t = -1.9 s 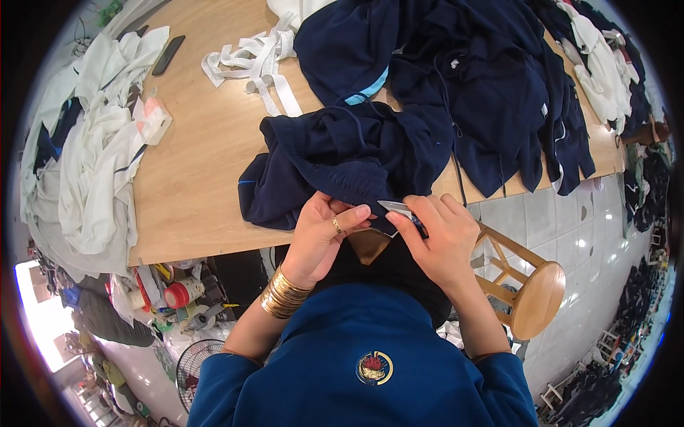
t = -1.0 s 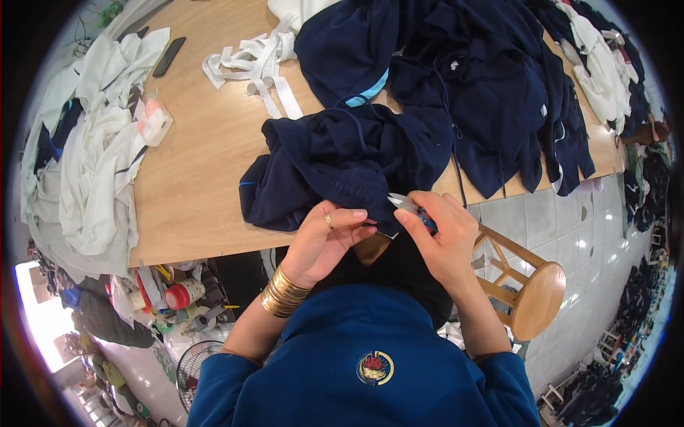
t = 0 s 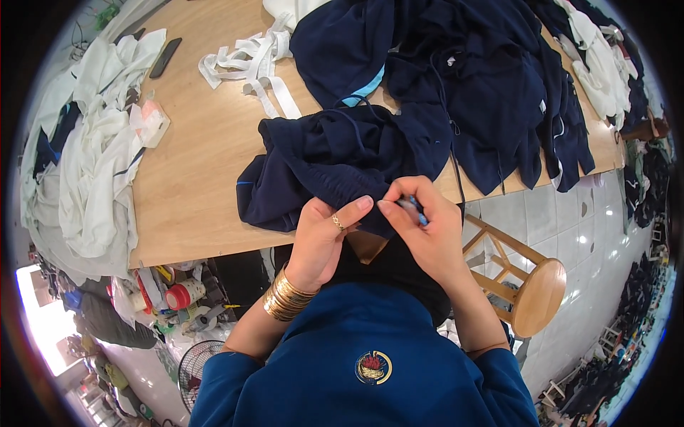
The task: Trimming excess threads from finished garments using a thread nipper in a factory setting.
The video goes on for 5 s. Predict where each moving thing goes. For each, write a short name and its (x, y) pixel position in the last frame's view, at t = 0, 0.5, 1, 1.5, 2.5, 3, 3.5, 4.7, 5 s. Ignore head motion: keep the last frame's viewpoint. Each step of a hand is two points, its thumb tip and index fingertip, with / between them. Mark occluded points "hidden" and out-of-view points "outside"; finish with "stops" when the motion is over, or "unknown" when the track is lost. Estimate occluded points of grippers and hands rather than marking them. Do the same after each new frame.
blue-handled thread nipper: (413, 208) (401, 205) (394, 204) (394, 203) (413, 202) (399, 204) (403, 201) (408, 193) (454, 191)
left hand: (356, 199)/(368, 202) (337, 193)/(356, 191) (339, 194)/(356, 189) (345, 196)/(358, 195) (348, 190)/(360, 181) (343, 186)/(360, 187) (349, 185)/(364, 186) (360, 191)/(362, 186) (354, 197)/(356, 185)
right hand: (385, 206)/(394, 195) (384, 216)/(402, 194) (381, 215)/(400, 196) (383, 211)/(402, 194) (398, 206)/(414, 194) (388, 209)/(405, 193) (388, 204)/(407, 191) (392, 197)/(407, 186) (417, 178)/(430, 165)

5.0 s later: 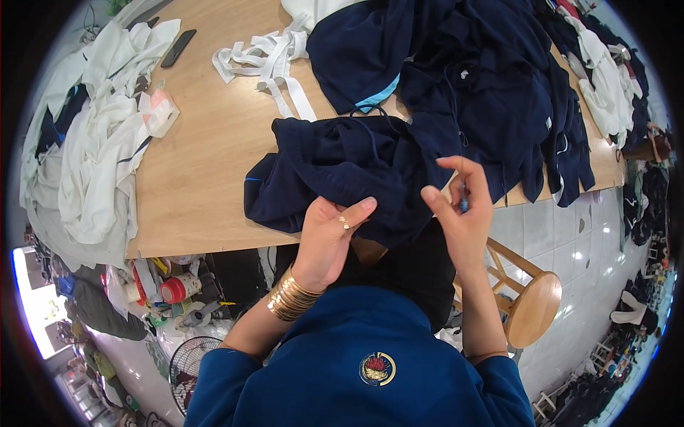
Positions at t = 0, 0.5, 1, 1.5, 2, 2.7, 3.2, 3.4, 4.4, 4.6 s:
navy drawstring shorts: (348, 175) (366, 176) (383, 162) (359, 162) (351, 173) (395, 171) (350, 160) (352, 163) (337, 125) (333, 126)
blue-handled thread nipper: (463, 200) (434, 182) (520, 109) (518, 88) (530, 77) (549, 56) (586, 131) (585, 133) (434, 208) (441, 214)
left hand: (367, 200)/(368, 188) (322, 172)/(338, 166) (353, 114)/(372, 101) (214, 77)/(241, 81) (218, 82)/(249, 84) (350, 178)/(349, 121) (199, 133)/(209, 130) (192, 129)/(196, 135) (261, 208)/(253, 181) (262, 210)/(247, 183)
right hand: (428, 185)/(442, 173) (421, 182)/(428, 186) (489, 156)/(471, 119) (512, 139)/(495, 116) (509, 128)/(496, 100) (491, 83)/(486, 53) (566, 141)/(550, 106) (559, 143)/(545, 110) (420, 219)/(437, 193) (427, 219)/(439, 203)

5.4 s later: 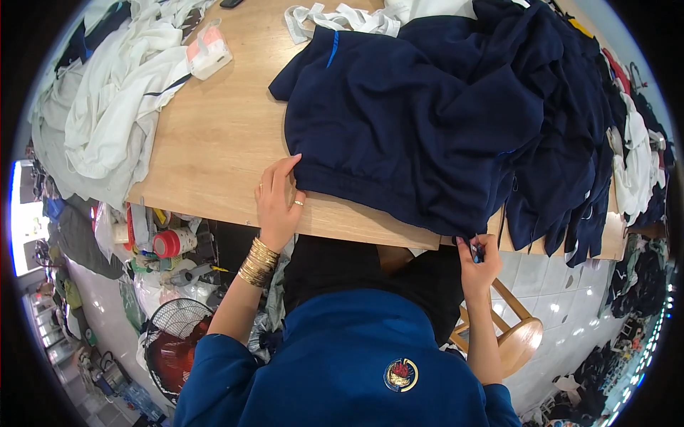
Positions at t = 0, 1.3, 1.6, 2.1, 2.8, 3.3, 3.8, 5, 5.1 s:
navy drawstring shorts: (401, 128) (407, 134) (406, 134) (406, 140) (409, 141) (400, 138) (445, 123) outside outside
blue-handled thread nipper: (474, 250) (465, 234) (463, 226) (441, 220) (466, 213) (488, 253) (436, 221) outside outside
left hand: (299, 192)/(297, 158) (380, 176)/(364, 151) (386, 184)/(376, 154) (396, 191)/(396, 166) (396, 195)/(396, 166) (295, 189)/(297, 151) (327, 63)/(340, 42) (577, 316)/(577, 306) (571, 289)/(570, 281)
right hand: (462, 239)/(475, 244) (435, 236)/(457, 210) (436, 235)/(459, 204) (427, 226)/(449, 211) (443, 218)/(466, 204) (474, 245)/(484, 228) (444, 224)/(453, 211) outside outside

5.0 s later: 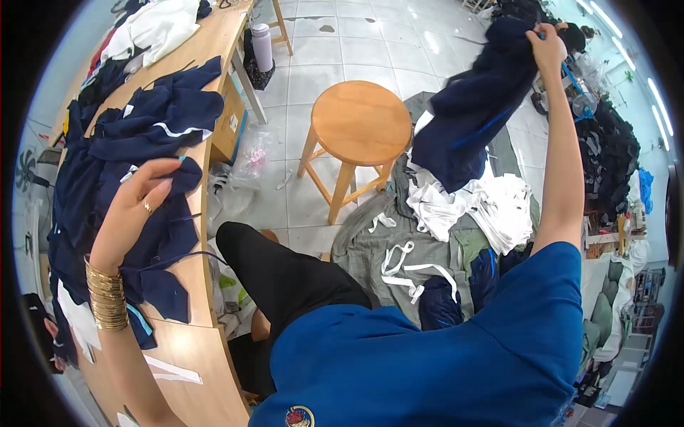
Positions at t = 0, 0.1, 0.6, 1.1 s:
navy drawstring shorts: (481, 96) (507, 75) hidden hidden
blue-handled thread nipper: (541, 35) (560, 45) (448, 83) (288, 175)
left hand: (167, 183)/(176, 164) (158, 203)/(166, 185) (147, 345)/(143, 334) (187, 357)/(165, 365)
right hand: (530, 30)/(538, 29) (547, 41)/(555, 44) (445, 218)/(445, 220) (289, 190)/(299, 193)

